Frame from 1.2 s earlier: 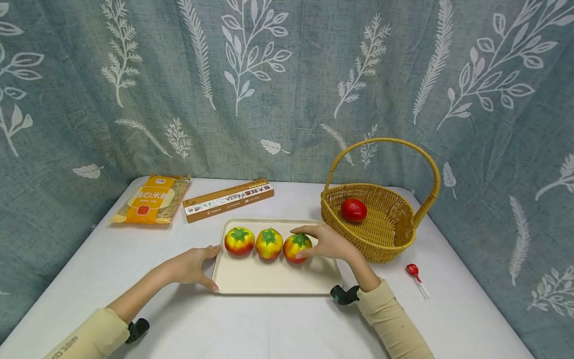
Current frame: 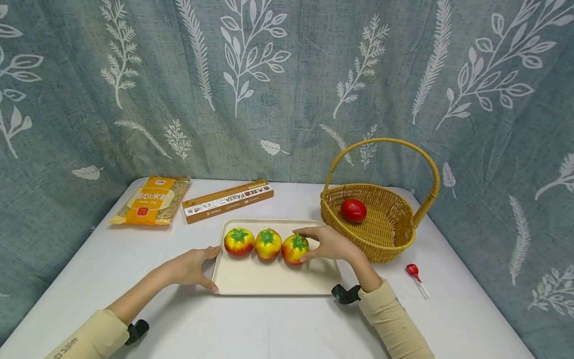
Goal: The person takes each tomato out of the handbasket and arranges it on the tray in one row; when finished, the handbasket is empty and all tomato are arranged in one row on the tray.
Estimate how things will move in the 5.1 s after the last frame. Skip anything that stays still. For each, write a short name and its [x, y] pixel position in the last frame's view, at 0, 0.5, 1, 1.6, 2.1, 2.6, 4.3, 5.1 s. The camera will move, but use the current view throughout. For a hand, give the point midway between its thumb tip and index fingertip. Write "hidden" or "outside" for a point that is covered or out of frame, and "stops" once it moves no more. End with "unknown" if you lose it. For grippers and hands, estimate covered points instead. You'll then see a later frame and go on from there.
right hand: [304, 243] [305, 241] [308, 235] [321, 222] [335, 211] [350, 203] stops

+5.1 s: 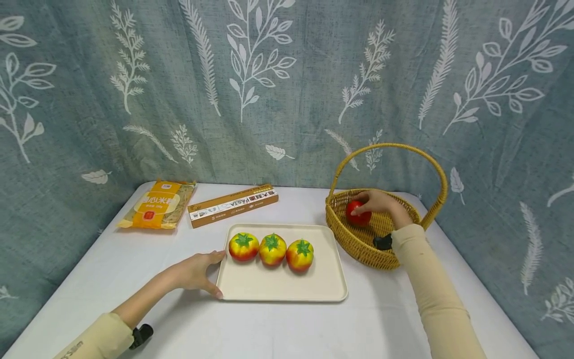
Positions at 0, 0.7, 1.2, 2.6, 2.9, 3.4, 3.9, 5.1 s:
red and yellow tomato: [359, 212] [362, 205] [364, 204] [357, 215] [347, 223] [337, 236] [332, 252] [334, 261]
right hand: [356, 204] [362, 196] [367, 196] [364, 210] [356, 217] [344, 230] [339, 244] [340, 257]

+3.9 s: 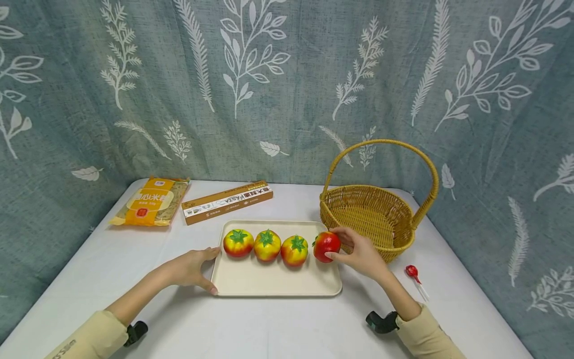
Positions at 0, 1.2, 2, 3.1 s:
right hand: [333, 240] [335, 253] [332, 251] [330, 245]

